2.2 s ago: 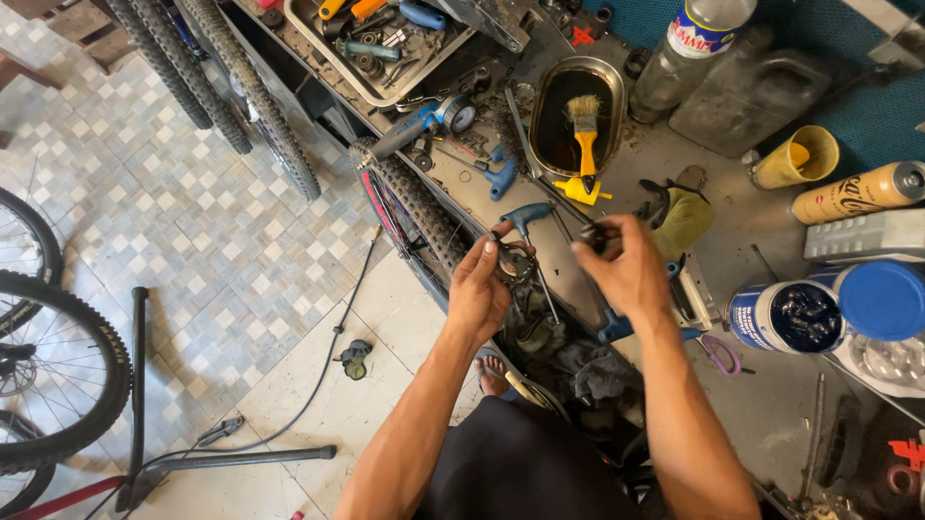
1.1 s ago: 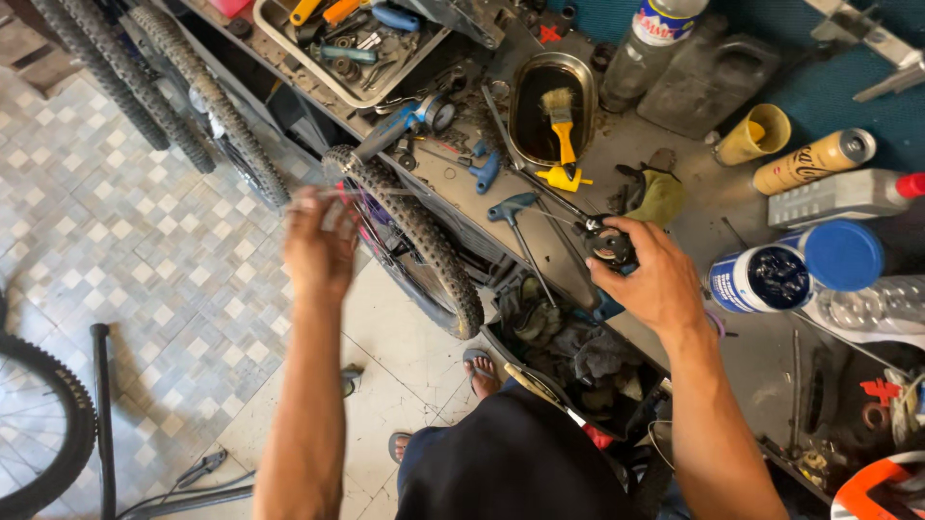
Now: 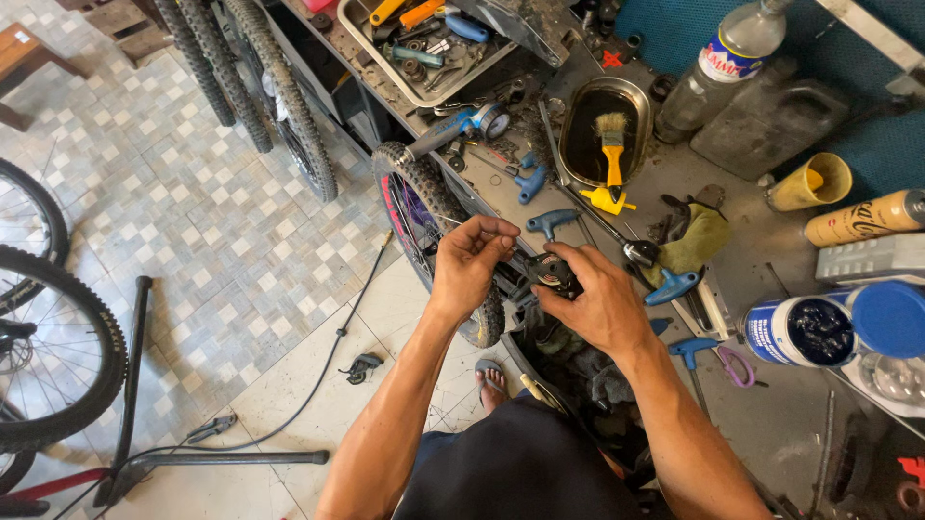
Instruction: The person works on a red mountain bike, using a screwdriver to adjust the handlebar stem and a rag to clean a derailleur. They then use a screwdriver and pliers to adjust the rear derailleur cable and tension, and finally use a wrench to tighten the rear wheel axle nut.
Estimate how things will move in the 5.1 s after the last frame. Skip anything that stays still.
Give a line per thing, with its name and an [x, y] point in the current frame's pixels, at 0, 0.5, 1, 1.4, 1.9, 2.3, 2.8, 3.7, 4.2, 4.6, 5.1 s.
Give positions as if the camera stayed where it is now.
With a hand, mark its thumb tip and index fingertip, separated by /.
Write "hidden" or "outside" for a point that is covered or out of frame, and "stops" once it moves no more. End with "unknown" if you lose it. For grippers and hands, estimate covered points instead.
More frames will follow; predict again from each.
black gear shifter: [554, 273] [509, 263] [495, 270] [497, 263] [490, 262] [465, 266] [457, 293] [449, 306] [453, 283] [471, 272] [469, 283]
thin silver shift cable: [503, 240] [453, 222] [434, 216] [428, 207] [419, 207] [395, 198] [398, 210] [379, 196] [385, 202] [403, 198] [400, 205]
left hand: [510, 237]/[513, 229] [458, 232]/[464, 225] [457, 229]/[452, 237] [437, 215]/[435, 215] [438, 213]/[435, 220] [413, 199]/[409, 207] [423, 199]/[421, 208] [390, 196]/[398, 200] [410, 205]/[405, 213] [415, 215]/[419, 207] [425, 219]/[413, 226]
right hand: [538, 294]/[550, 247] [490, 283]/[504, 240] [477, 286]/[492, 242] [471, 279]/[485, 237] [469, 278]/[484, 233] [470, 310]/[464, 233] [469, 326]/[465, 262] [443, 353]/[457, 266] [439, 311]/[456, 254] [449, 297]/[474, 239] [450, 307]/[473, 256]

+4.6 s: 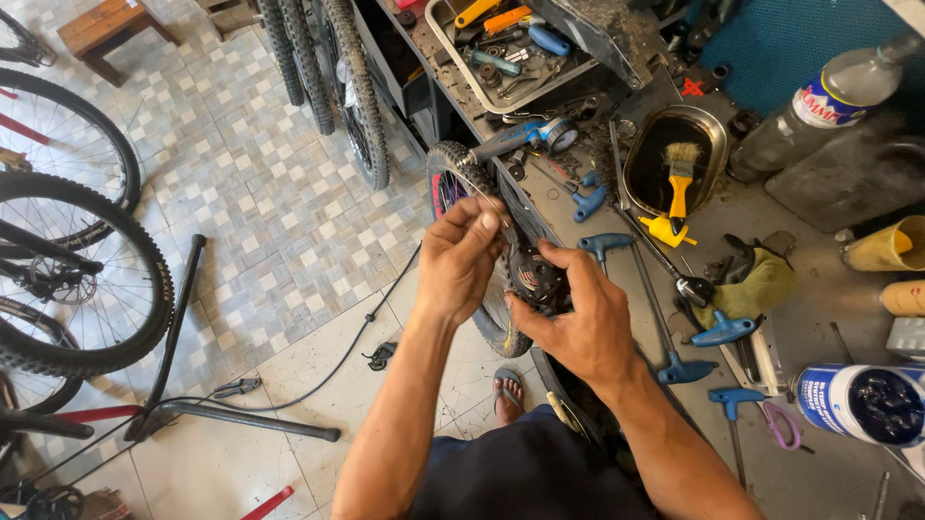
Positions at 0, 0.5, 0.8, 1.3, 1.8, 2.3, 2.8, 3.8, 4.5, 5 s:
black gear shifter: [536, 279] [532, 289] [536, 288] [521, 287] [516, 299] [512, 301] [510, 295] [505, 280] [496, 301] [436, 316]
thin silver shift cable: [480, 195] [475, 202] [473, 210] [466, 196] [462, 201] [465, 209] [468, 212] [475, 174] [495, 194] [420, 206]
purple-handled scissor blade: [773, 415] [773, 415] [773, 415] [773, 415] [773, 415] [773, 415] [773, 415] [773, 415] [775, 383] [776, 360]
left hand: [488, 214]/[491, 207] [495, 220]/[482, 225] [500, 228]/[485, 231] [502, 220]/[509, 225] [501, 221]/[498, 224] [499, 226]/[497, 226] [493, 229]/[499, 237] [499, 211]/[500, 222] [504, 226]/[506, 237] [431, 236]/[435, 250]
right hand: [509, 300]/[545, 247] [508, 310]/[541, 263] [514, 304]/[549, 263] [504, 326]/[530, 255] [533, 306]/[531, 264] [526, 309]/[528, 270] [528, 305]/[526, 268] [655, 322]/[666, 298] [770, 442]/[798, 410] [747, 423]/[761, 367]

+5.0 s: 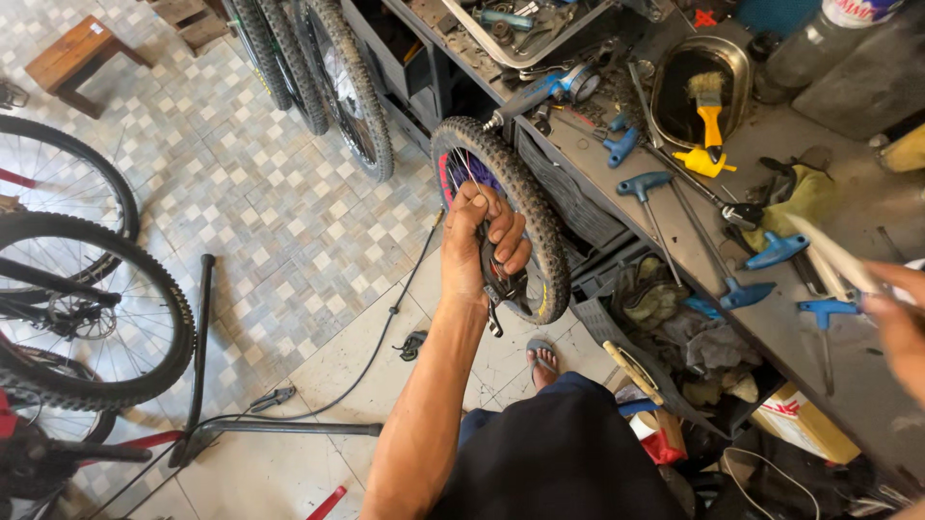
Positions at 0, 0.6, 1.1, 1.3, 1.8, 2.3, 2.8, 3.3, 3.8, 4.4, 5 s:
black gear shifter: [499, 277] [470, 300] [463, 299] [468, 299] [502, 301] [518, 263] [524, 273] [412, 287] [211, 402] [315, 301] [469, 157]
thin silver shift cable: [467, 169] [430, 191] [417, 193] [424, 201] [450, 211] [445, 168] [449, 172] [444, 298] [406, 338] [591, 338] [682, 269]
purple-handled scissor blade: [846, 263] [524, 317] [512, 315] [518, 314] [565, 313] [695, 298] [785, 287] stops
left hand: [482, 198]/[487, 212] [442, 212]/[454, 229] [430, 213]/[441, 228] [437, 221]/[446, 232] [472, 228]/[482, 234] [497, 210]/[499, 212] [496, 211]/[498, 215] [383, 249]/[386, 246] [150, 403]/[179, 400] [288, 286]/[295, 287] [458, 122]/[461, 129]
right hand: [825, 330]/[831, 273] [583, 363]/[535, 314] [562, 349]/[529, 309] [559, 347]/[540, 307] [522, 321]/[535, 293] [644, 248]/[666, 227] [553, 293]/[551, 265] [467, 305]/[468, 294] [610, 255]/[634, 220] [621, 316]/[613, 300] outside

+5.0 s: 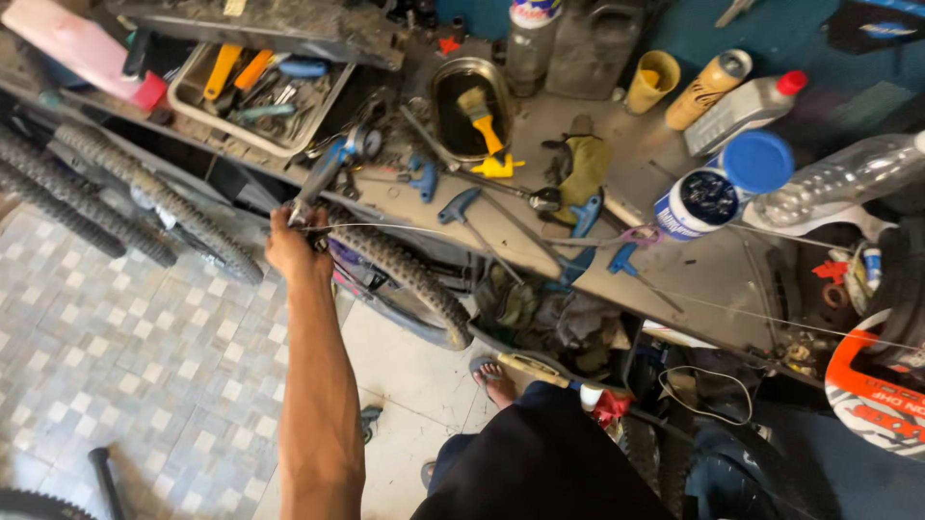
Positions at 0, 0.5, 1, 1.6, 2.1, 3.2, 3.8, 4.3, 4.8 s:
black gear shifter: [308, 231] [516, 201] [519, 185] [434, 255] hidden hidden hidden hidden hidden
thin silver shift cable: [535, 253] [754, 288] [660, 308] [423, 359] [303, 241] outside outside [351, 383] outside
left hand: [277, 205]/[286, 209] [522, 210]/[515, 192] [520, 213]/[524, 204] [341, 403]/[351, 400] outside outside outside outside outside
right hand: [824, 350]/[826, 344] [835, 360]/[838, 355] [841, 353]/[843, 344] [521, 340]/[511, 317] unknown

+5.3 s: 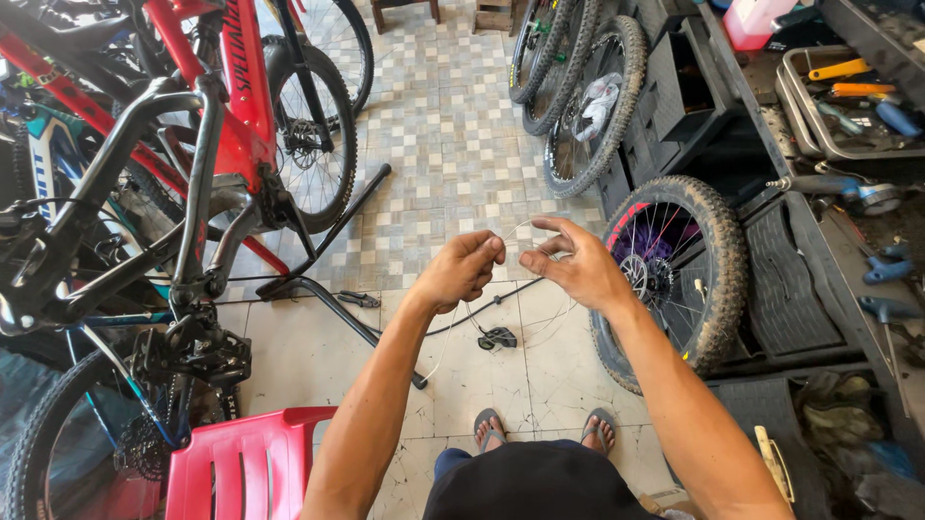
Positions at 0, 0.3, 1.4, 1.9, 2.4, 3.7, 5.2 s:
thin silver shift cable: [513, 306] [501, 306] [468, 237] [501, 229] [539, 283] [555, 275] [543, 230]
left hand: [498, 239]/[499, 261] [513, 256]/[507, 276] [415, 199]/[428, 219] [464, 209]/[475, 226] [510, 233]/[519, 259] [507, 216]/[513, 241] [483, 191]/[498, 211]
right hand: [528, 261]/[535, 224] [535, 263]/[554, 207] [632, 244]/[624, 235] [542, 323]/[531, 312] [556, 248]/[568, 241] [595, 218]/[587, 217] [573, 269]/[575, 256]

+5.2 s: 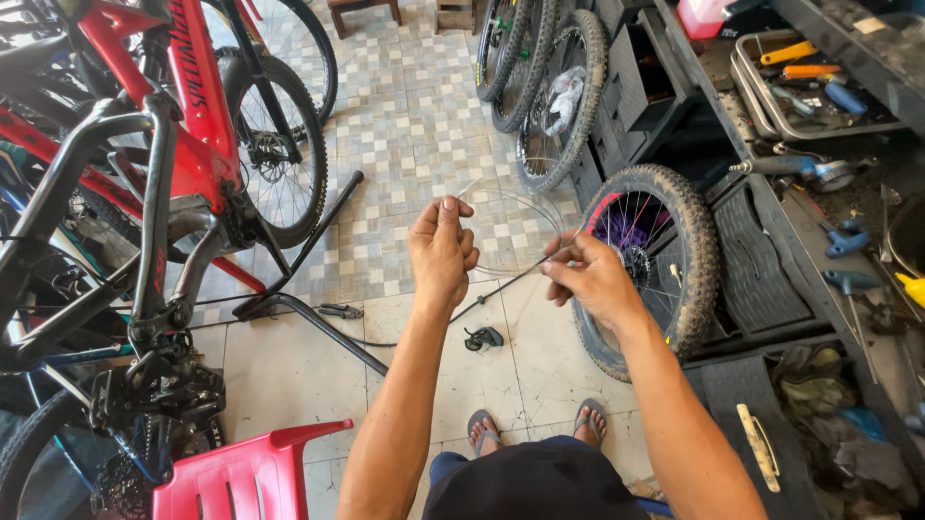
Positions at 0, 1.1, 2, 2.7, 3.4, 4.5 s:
thin silver shift cable: [513, 231] [506, 239] [512, 225] [553, 257] [541, 262] [551, 294]
left hand: [449, 197]/[466, 215] [424, 194]/[447, 208] [443, 194]/[467, 206] [501, 211]/[516, 230] [493, 226]/[507, 246] [536, 262]/[538, 281]
right hand: [546, 268]/[547, 255] [518, 270]/[521, 254] [592, 263]/[531, 280] [552, 259]/[543, 241] [606, 233]/[609, 222] [552, 269]/[551, 249]

